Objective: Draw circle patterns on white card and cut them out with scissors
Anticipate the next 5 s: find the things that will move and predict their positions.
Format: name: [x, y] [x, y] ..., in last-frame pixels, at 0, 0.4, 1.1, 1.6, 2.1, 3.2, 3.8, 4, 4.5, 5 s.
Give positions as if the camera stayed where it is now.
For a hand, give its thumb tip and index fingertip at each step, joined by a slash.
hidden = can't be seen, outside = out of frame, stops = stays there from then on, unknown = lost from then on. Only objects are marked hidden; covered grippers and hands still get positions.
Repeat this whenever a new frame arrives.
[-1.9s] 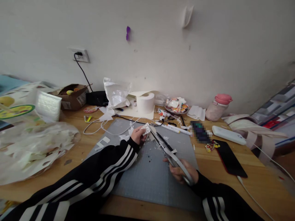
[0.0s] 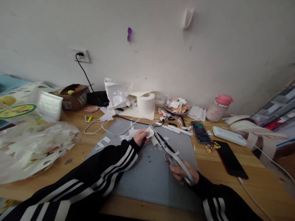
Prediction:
left hand: [150, 130]/[152, 134] [151, 131]/[152, 135] [150, 130]/[151, 134] [149, 128]/[150, 132] [147, 127]/[149, 131] [146, 128]/[147, 132] [146, 128]/[148, 131] [146, 128]/[148, 131] [147, 127]/[148, 130] [146, 126]/[148, 129]
right hand: [172, 169]/[165, 162] [171, 168]/[165, 162] [171, 170]/[164, 162] [171, 169]/[165, 162] [171, 169]/[165, 162] [177, 148]/[172, 157] unknown

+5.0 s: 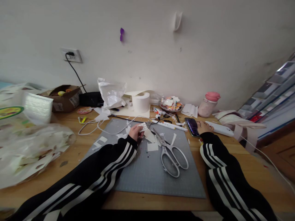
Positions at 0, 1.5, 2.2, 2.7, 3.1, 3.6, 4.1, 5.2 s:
large scissors with white-grey handles: [168, 150] [168, 150] [166, 150] [167, 143] [170, 148] [164, 150] stops
left hand: [143, 123]/[145, 125] [146, 124]/[147, 127] [148, 125]/[148, 125] [147, 124]/[148, 125] [146, 123]/[148, 126] [146, 124]/[148, 126] [146, 125]/[147, 128] [146, 127]/[147, 137]
right hand: [198, 122]/[196, 122] [184, 120]/[192, 118] [166, 155]/[169, 148] [165, 146]/[167, 143] [172, 144]/[162, 153] [168, 145]/[156, 159] [165, 154]/[156, 157] [164, 156]/[153, 159]

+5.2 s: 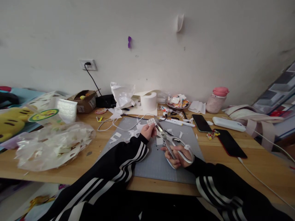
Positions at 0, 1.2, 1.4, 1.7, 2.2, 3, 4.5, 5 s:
left hand: [155, 123]/[156, 132] [155, 123]/[157, 132] [156, 122]/[156, 132] [157, 122]/[154, 132] [156, 122]/[152, 131] [152, 121]/[155, 125] [160, 127]/[157, 137] [158, 124]/[157, 134]
right hand: [173, 148]/[163, 151] [172, 153]/[163, 151] stops

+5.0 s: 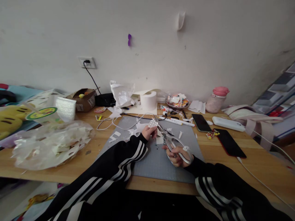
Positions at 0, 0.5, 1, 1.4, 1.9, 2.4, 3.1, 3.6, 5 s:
left hand: [158, 123]/[157, 133] [157, 124]/[157, 133] [158, 124]/[157, 134] [157, 124]/[159, 127] [155, 121]/[156, 129] [154, 119]/[154, 130] [157, 122]/[155, 133] [156, 122]/[157, 129] [156, 123]/[157, 127]
right hand: [171, 152]/[166, 151] [171, 153]/[166, 151] [170, 153]/[164, 149] [170, 153]/[163, 149] [176, 140]/[167, 149] [175, 143]/[165, 150] [170, 148]/[164, 149] [170, 152]/[168, 151] [169, 153]/[166, 149]

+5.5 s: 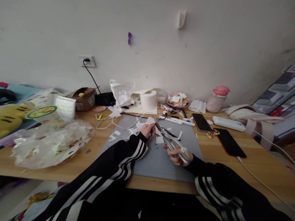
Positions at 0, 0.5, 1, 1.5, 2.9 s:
right hand: [170, 153]/[166, 149] [171, 153]/[164, 147] [170, 152]/[164, 148] [170, 152]/[164, 148] [176, 137]/[169, 148]

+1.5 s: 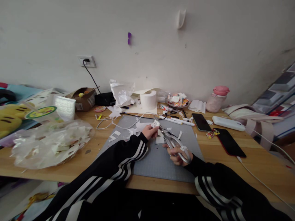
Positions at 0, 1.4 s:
right hand: [170, 152]/[164, 148] [176, 137]/[169, 148]

